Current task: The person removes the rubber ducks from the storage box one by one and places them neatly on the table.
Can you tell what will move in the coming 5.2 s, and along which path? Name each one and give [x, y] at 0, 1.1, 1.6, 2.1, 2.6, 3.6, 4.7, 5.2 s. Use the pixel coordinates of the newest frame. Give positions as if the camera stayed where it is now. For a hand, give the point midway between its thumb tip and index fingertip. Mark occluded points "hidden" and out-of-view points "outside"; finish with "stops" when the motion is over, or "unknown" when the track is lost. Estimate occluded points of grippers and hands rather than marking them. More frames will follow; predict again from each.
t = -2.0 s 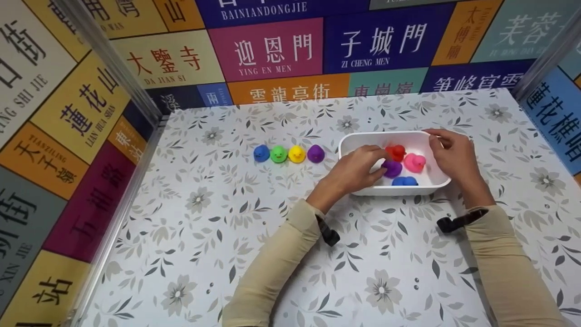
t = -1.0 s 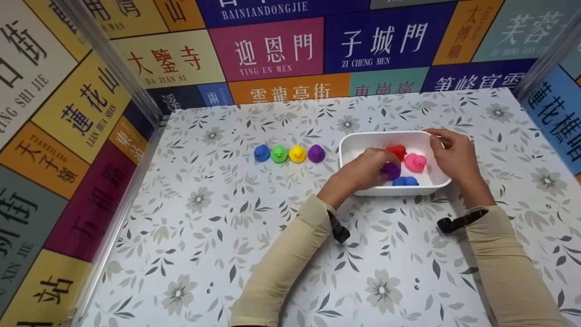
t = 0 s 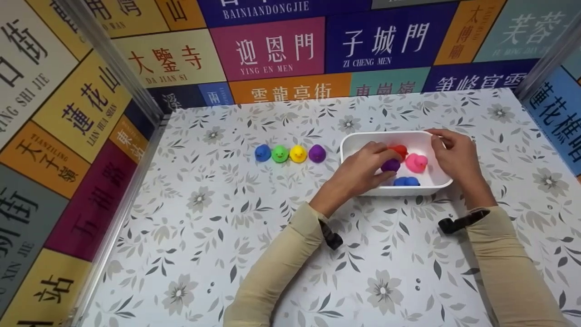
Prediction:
purple rubber duck: [390, 165] [354, 158] [336, 158] [323, 159] [320, 164] [318, 170] stops
left hand: [402, 165] [366, 155] [348, 153] [335, 155] [332, 163] [329, 166] [344, 157] [362, 159]

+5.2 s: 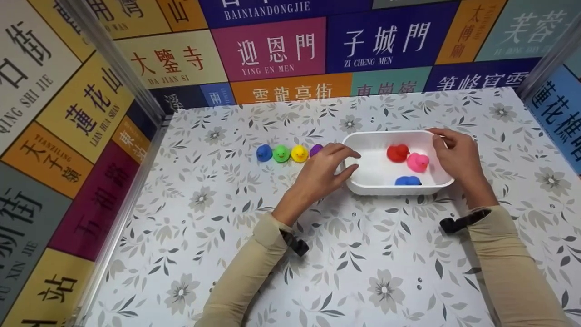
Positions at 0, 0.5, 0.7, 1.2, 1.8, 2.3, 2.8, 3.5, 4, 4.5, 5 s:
blue rubber duck: [409, 182] [409, 182] [409, 182] [409, 182] [406, 176] [405, 172] [400, 172] [397, 170] [387, 164] [370, 158] [345, 154]
left hand: [363, 158] [389, 164] [403, 167] [427, 172] [427, 178] [414, 173] [410, 172] [410, 166] [399, 162] [382, 156] [356, 151]

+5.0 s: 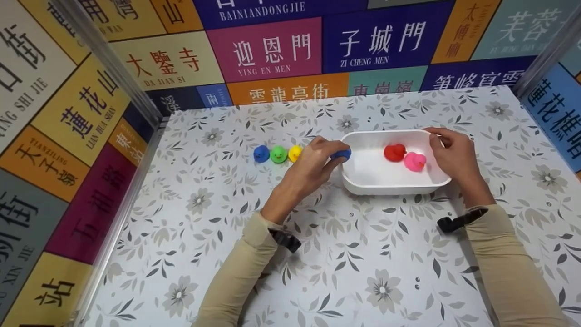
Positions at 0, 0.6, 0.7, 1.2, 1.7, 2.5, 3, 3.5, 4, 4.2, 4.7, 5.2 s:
blue rubber duck: [341, 154] [315, 155] [313, 155] [301, 158] [295, 168] stops
left hand: [353, 151] [326, 150] [322, 150] [313, 153] [308, 165] [308, 168] [309, 167] [323, 158] [345, 156] [355, 154] [381, 154] [402, 152]

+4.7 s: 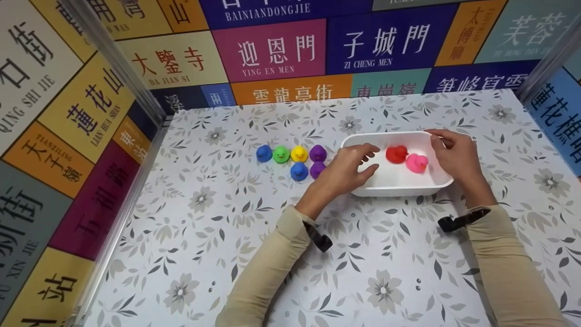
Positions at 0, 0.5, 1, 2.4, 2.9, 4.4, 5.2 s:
red rubber duck: [397, 154] [397, 154] [404, 155] [405, 154] [391, 157] [337, 145] [317, 150]
left hand: [383, 155] [404, 154] [414, 150] [414, 148] [399, 153] [348, 142] [328, 145]

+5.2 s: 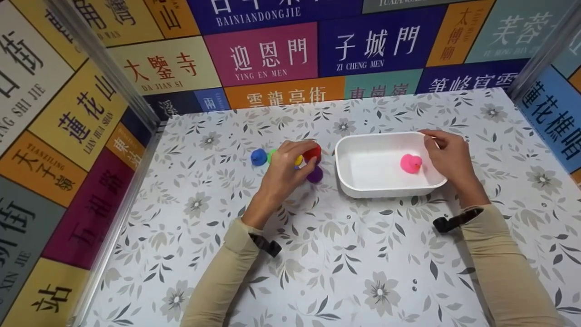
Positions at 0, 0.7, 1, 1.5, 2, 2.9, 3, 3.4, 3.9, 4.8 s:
red rubber duck: [311, 153] [292, 153] [284, 154] [274, 159] [269, 161] [274, 174] stops
left hand: [322, 148] [304, 149] [296, 148] [284, 152] [281, 155] [285, 171] [286, 173] [285, 171] [285, 170] [290, 145]

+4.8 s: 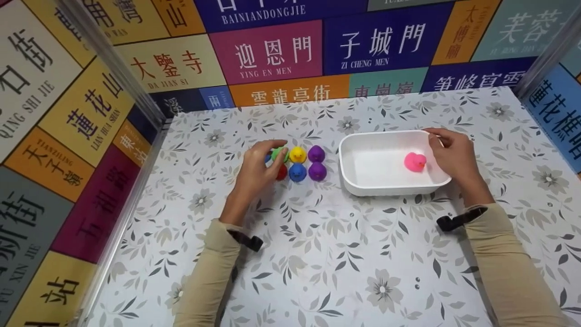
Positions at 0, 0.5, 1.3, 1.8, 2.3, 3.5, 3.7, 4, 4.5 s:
pink rubber duck: [415, 162] [415, 162] [415, 162] [415, 162] [420, 164] [399, 162] [392, 154] [368, 143] [323, 143]
left hand: [294, 142] [314, 139] [391, 151] [421, 156] [431, 159] [409, 157] [402, 151] [379, 141] [332, 140]

